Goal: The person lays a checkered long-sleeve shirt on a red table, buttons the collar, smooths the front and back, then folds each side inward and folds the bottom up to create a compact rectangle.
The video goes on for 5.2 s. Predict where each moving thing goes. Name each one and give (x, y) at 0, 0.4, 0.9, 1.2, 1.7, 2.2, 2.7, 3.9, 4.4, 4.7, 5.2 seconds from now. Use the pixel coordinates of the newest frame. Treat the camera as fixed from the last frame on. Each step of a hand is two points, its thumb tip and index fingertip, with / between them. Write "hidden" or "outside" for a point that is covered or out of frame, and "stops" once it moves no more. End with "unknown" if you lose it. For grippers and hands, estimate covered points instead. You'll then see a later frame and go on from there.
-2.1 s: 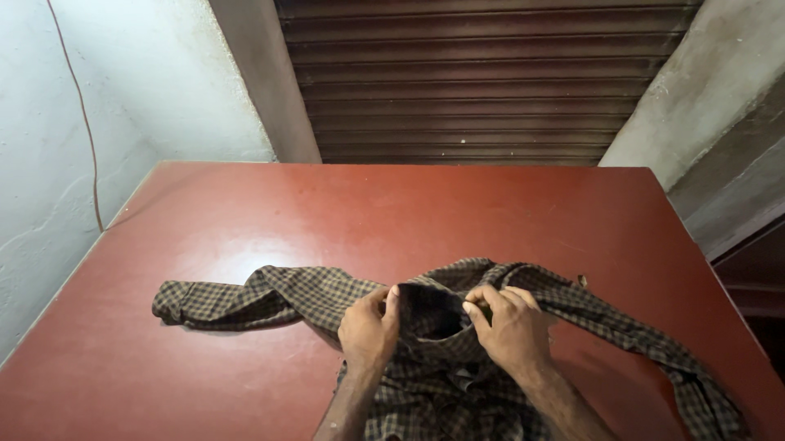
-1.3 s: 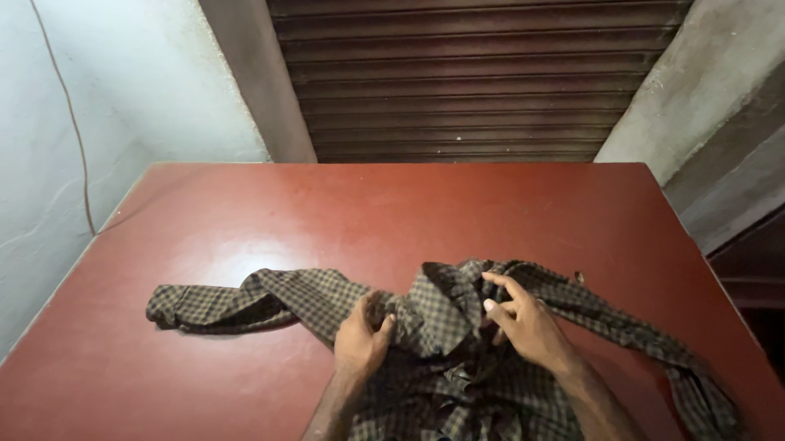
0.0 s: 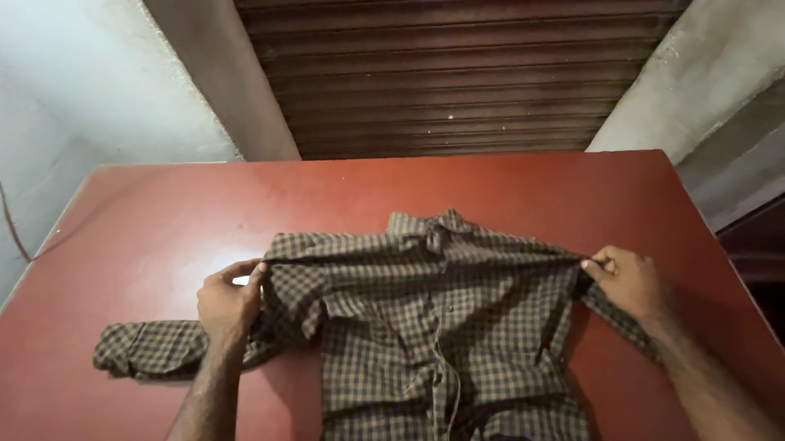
checkered long-sleeve shirt: (439, 349) (431, 337) (433, 316) (437, 314) (436, 314) (435, 297) (440, 302) (446, 290) stops
left hand: (261, 263)/(255, 264) (305, 237)/(295, 227) (324, 257)/(317, 255) (316, 236)/(312, 237) (333, 263)/(321, 246) (310, 219)/(301, 220) (315, 224)/(309, 227) (382, 223)/(387, 217) stops
right hand: (585, 263)/(597, 262) (541, 230)/(548, 227) (503, 258)/(508, 250) (514, 242)/(520, 241) (512, 250)/(518, 240) (534, 198)/(541, 198) (529, 203)/(538, 199) (513, 193)/(519, 190) (505, 210)/(505, 192) (506, 198)/(509, 193) (496, 208)/(501, 201)

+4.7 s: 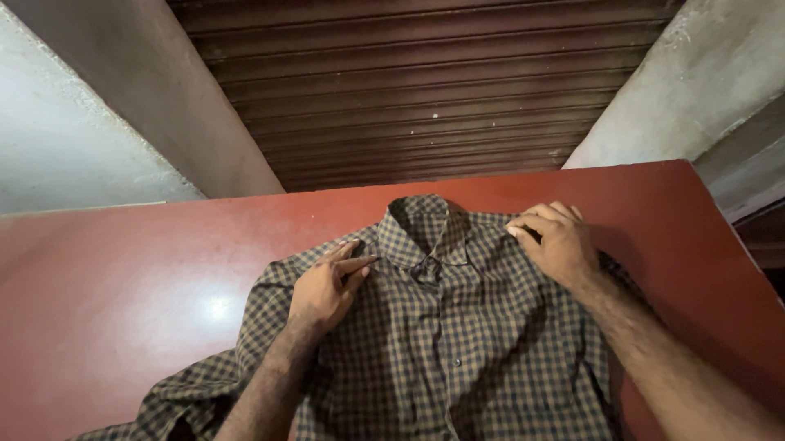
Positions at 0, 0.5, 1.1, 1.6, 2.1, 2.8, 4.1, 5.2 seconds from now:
left hand: (366, 271)/(371, 257) (366, 272)/(371, 258) (367, 272)/(371, 259) (375, 277)/(370, 256) (364, 278)/(364, 275) (307, 262)/(304, 250) (285, 237)/(283, 232) (295, 308)/(297, 288)
right hand: (511, 232)/(514, 225) (499, 243)/(504, 233) (502, 242)/(503, 234) (502, 240)/(503, 236) (507, 265)/(514, 262) (526, 249)/(533, 242) (537, 213)/(553, 215) (574, 247)/(581, 236)

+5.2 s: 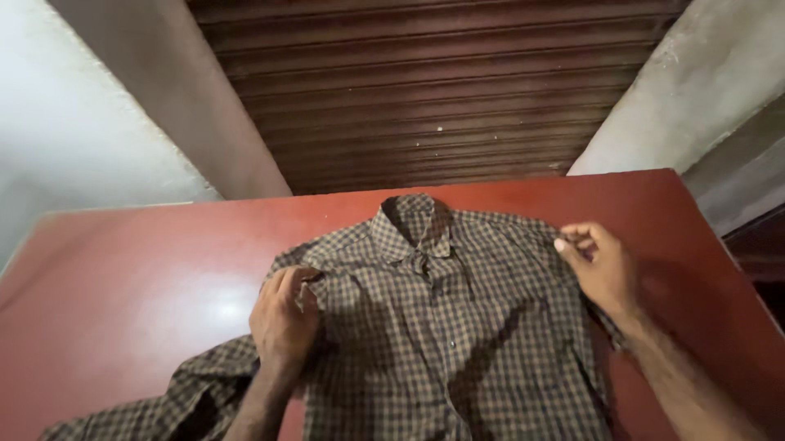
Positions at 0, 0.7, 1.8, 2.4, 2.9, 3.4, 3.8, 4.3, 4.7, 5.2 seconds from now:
checkered long-sleeve shirt: (446, 343) (458, 394) outside outside outside (482, 430) (471, 417) (478, 423) (481, 417) (487, 425)
left hand: (306, 290)/(308, 272) (338, 437)/(323, 414) outside outside outside outside outside outside outside outside
right hand: (556, 242)/(563, 232) (589, 424)/(606, 405) outside outside outside outside outside outside outside outside

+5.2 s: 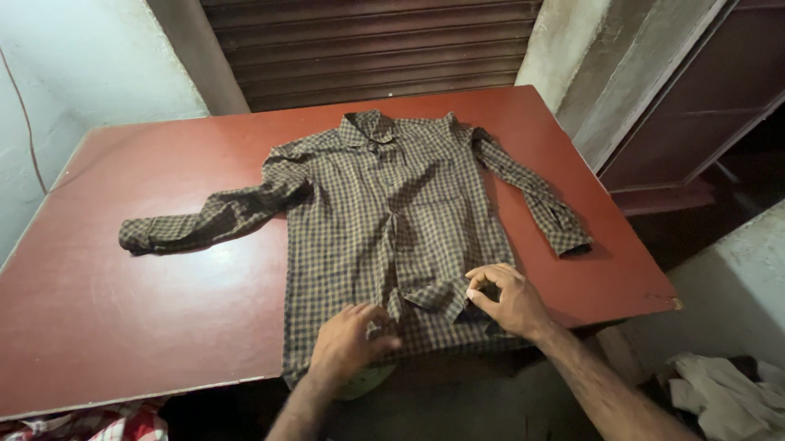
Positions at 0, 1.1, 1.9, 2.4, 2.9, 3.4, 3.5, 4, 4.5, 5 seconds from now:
checkered long-sleeve shirt: (396, 225) (392, 219) (395, 224) (392, 224) (393, 218) (398, 246) (398, 246) (398, 246) (398, 246) (390, 234)
left hand: (398, 342)/(383, 319) (380, 320)/(386, 315) (390, 332)/(385, 318) (411, 336)/(404, 333) (400, 353)/(392, 323) (400, 352)/(383, 354) (396, 322)/(381, 321) (344, 206)/(330, 186) (332, 170)/(318, 147) (328, 169)/(317, 147)
right hand: (469, 294)/(474, 287) (463, 318)/(450, 298) (458, 330)/(456, 312) (458, 287)/(464, 284) (455, 291)/(452, 279) (470, 278)/(482, 286) (470, 267)/(482, 274) (459, 183)/(467, 160) (425, 147)/(426, 124) (408, 154)/(413, 134)

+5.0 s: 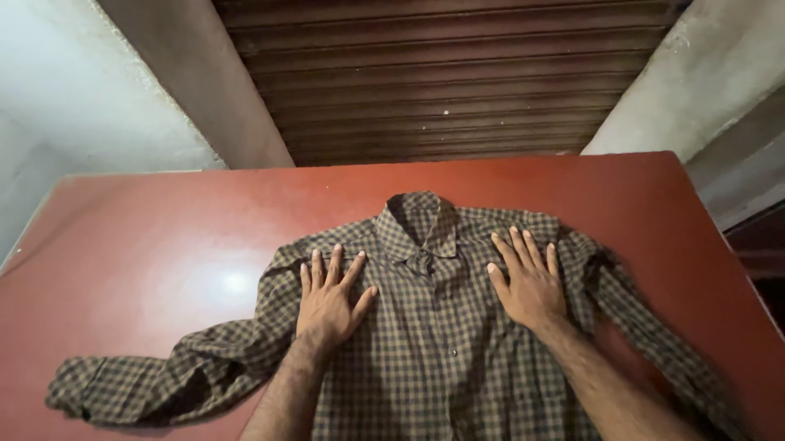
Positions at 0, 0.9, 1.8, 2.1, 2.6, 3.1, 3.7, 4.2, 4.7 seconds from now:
checkered long-sleeve shirt: (449, 345) (451, 330) (452, 318) (452, 318) (457, 320) (466, 330) stops
left hand: (374, 291)/(360, 253) (374, 268)/(360, 232) (407, 284)/(411, 261) (428, 280)/(429, 254) (439, 287)/(431, 243) (440, 294)/(421, 249) (452, 412)/(439, 345) outside/(434, 406) outside
right hand: (491, 269)/(499, 235) (489, 246)/(495, 215) (476, 226)/(479, 209) (434, 232)/(433, 223) (438, 206)/(438, 201) (434, 218)/(439, 194) (447, 338)/(443, 311) (482, 427)/(493, 379) outside

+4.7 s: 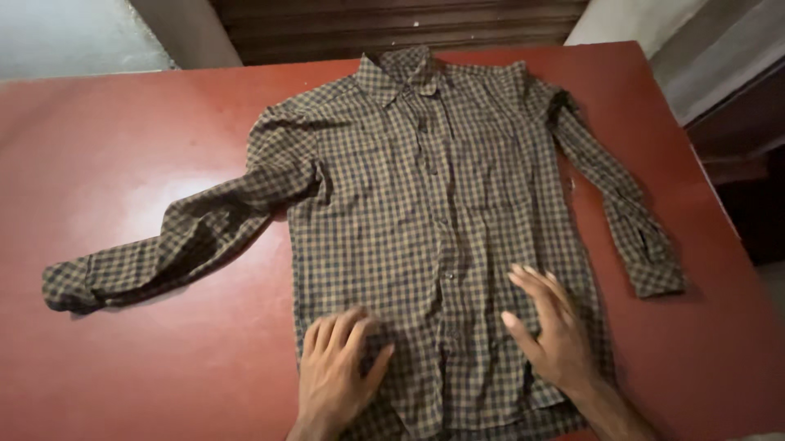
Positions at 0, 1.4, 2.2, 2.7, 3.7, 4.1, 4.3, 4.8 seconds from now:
checkered long-sleeve shirt: (442, 220) (431, 220) (428, 216) (430, 213) stops
left hand: (388, 346)/(373, 317) outside outside outside outside/(282, 440) outside/(274, 427) outside/(289, 437) outside/(290, 440)
right hand: (507, 309)/(515, 273) (615, 400)/(611, 374) (625, 393)/(632, 351) (616, 381)/(628, 347) (628, 382)/(651, 363) (649, 367)/(638, 353) (632, 387)/(629, 361) (646, 366)/(643, 354)

